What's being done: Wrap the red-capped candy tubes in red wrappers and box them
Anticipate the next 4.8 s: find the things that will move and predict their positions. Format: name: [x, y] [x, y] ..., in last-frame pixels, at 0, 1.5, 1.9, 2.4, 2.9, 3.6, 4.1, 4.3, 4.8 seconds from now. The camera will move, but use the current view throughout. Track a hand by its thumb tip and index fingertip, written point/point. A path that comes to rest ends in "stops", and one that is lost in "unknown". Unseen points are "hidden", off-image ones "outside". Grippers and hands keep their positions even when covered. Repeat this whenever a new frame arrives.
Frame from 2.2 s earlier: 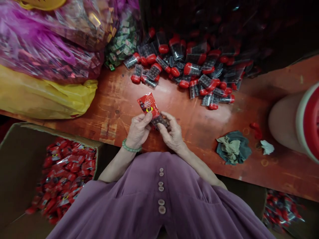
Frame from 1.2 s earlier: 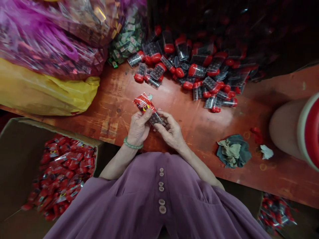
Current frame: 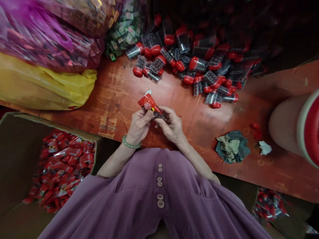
crumpled green and beige rag: [232, 147] [234, 145] [237, 148] [238, 152] [227, 141] [242, 146] [229, 145] [233, 148] [230, 147]
right hand: [154, 120]/[155, 107] [228, 149]/[227, 142] [229, 148]/[228, 152] [239, 129]/[237, 129] [217, 105]/[221, 101] [247, 144]/[248, 150] [226, 145]/[235, 151] [229, 138]/[237, 141] [189, 85]/[195, 80]

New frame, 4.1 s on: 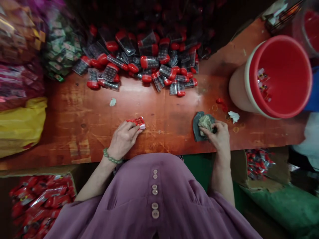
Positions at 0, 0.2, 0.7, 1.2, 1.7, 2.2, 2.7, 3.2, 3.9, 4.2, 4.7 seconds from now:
red-capped candy tube: [158, 81] [158, 81] [155, 82] [160, 102] [161, 114] [152, 131] [153, 137] [147, 130] [144, 120] [138, 123] [139, 120]
red printed wrapper: hidden hidden hidden [138, 123] [139, 126] [135, 135] [141, 138] [137, 130] [132, 116] [123, 114] [127, 114]
left hand: [141, 130]/[141, 129] [139, 128]/[140, 128] [141, 129]/[141, 129] [139, 126]/[140, 128] [142, 129]/[140, 128] [144, 137]/[142, 134] [147, 138]/[147, 136] [137, 127]/[141, 121] [141, 120]/[142, 119] [130, 117]/[134, 119] [138, 121]/[139, 123]
right hand: [202, 126]/[211, 129] [199, 120]/[207, 120] [149, 83]/[153, 78] [162, 98]/[159, 92] [161, 117]/[159, 106] [154, 135]/[146, 127] [152, 139]/[144, 135] [149, 131]/[142, 127] [145, 122]/[141, 113] [140, 127]/[136, 113] [138, 127]/[139, 116]

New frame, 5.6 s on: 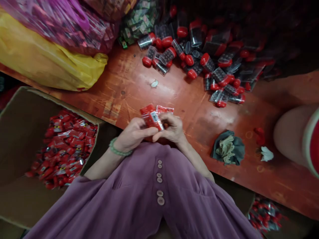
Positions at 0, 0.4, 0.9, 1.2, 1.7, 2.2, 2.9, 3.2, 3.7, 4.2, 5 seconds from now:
red-capped candy tube: [154, 120] [52, 140] hidden hidden hidden hidden hidden hidden hidden hidden hidden
red printed wrapper: [152, 118] [51, 139] hidden hidden hidden hidden hidden hidden hidden hidden hidden
red-capped candy tube: [147, 41] [147, 41] [147, 41] [147, 41] [147, 41] [143, 40] [161, 75] [170, 74] [197, 91] [200, 121] [194, 113]
left hand: [159, 130]/[160, 129] [72, 141]/[57, 150] [166, 120]/[171, 113] [165, 118]/[170, 116] [169, 118]/[166, 120] [171, 117]/[166, 121] [169, 116]/[168, 119] [171, 115]/[169, 119] [168, 105]/[167, 107] [173, 110]/[172, 109] [171, 113]/[169, 111]
right hand: [151, 142]/[156, 126] [165, 122]/[167, 113] [168, 120]/[164, 116] [168, 109]/[166, 103] [143, 68]/[146, 59] [142, 45]/[149, 33] [156, 75]/[164, 66] [164, 76]/[171, 70] [201, 91]/[204, 83] [208, 116]/[203, 104] [197, 115]/[187, 107]

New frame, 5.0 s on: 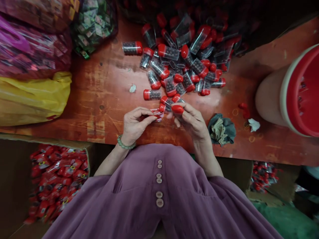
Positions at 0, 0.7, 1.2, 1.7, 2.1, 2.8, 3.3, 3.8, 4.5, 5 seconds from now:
red-capped candy tube: [179, 111] [168, 118] [168, 120] [166, 126] [166, 124] [167, 119] [169, 104] [159, 102] [145, 109] hidden
red printed wrapper: [156, 115] [157, 116] [157, 122] [159, 130] [158, 127] [161, 123] [157, 100] [152, 98] [142, 108] hidden
left hand: [157, 116]/[155, 115] [161, 120]/[160, 118] [165, 123]/[165, 121] [167, 126]/[166, 127] [168, 125]/[167, 124] [173, 122]/[170, 125] [161, 110]/[159, 106] [160, 106]/[160, 108] [148, 113]/[150, 113] unknown
right hand: [182, 114]/[171, 107] [169, 118]/[158, 118] [164, 122]/[164, 123] [158, 117]/[167, 125] [156, 113]/[162, 120] [168, 117]/[167, 116] [172, 105]/[169, 98] [161, 110]/[161, 97] [150, 118]/[153, 114] [154, 123]/[152, 117]

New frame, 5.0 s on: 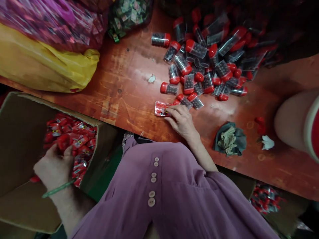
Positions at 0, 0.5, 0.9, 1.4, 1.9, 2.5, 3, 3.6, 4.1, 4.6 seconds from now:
red-capped candy tube: [184, 101] [184, 101] [184, 100] [193, 103] [197, 108] [190, 121] [187, 119] [183, 116] [174, 103] [172, 101]
red printed wrapper: hidden hidden hidden hidden [166, 107] [172, 113] [173, 116] [174, 117] [165, 96] [157, 92]
right hand: [165, 117]/[164, 110] [165, 114]/[161, 113] [181, 104]/[183, 97] [196, 104]/[194, 93] [202, 107]/[197, 101] [190, 114]/[185, 110] [184, 113]/[179, 113] [180, 110]/[175, 111] [179, 101]/[174, 96] [171, 109]/[171, 99]

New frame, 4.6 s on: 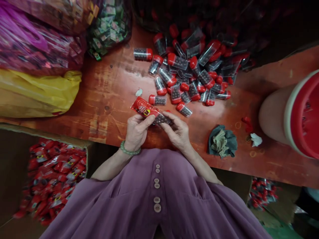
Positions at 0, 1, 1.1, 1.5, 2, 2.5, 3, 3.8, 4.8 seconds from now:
red-capped candy tube: [159, 118] [156, 117] [155, 117] [125, 131] hidden hidden hidden hidden hidden
red printed wrapper: [145, 109] [149, 112] [149, 112] [122, 130] hidden hidden hidden hidden hidden
red-capped candy tube: [171, 116] [171, 116] [171, 116] [171, 116] [171, 116] [171, 116] [176, 116] [182, 122] [179, 138]
red printed wrapper: hidden hidden hidden hidden hidden hidden [155, 120] [156, 117] [165, 129]
left hand: [156, 114]/[154, 112] [158, 117]/[158, 119] [159, 118]/[159, 120] [133, 135]/[135, 129] [71, 158]/[66, 148] [153, 126]/[159, 121] [155, 125]/[157, 123] [159, 125]/[160, 123] [159, 130]/[162, 131]
right hand: [160, 124]/[160, 113] [155, 124]/[157, 113] [155, 124]/[157, 114] [147, 137]/[148, 128] [157, 126]/[155, 122] [159, 126]/[157, 124] [175, 119]/[174, 111] [184, 123]/[182, 110] [177, 130]/[169, 126]

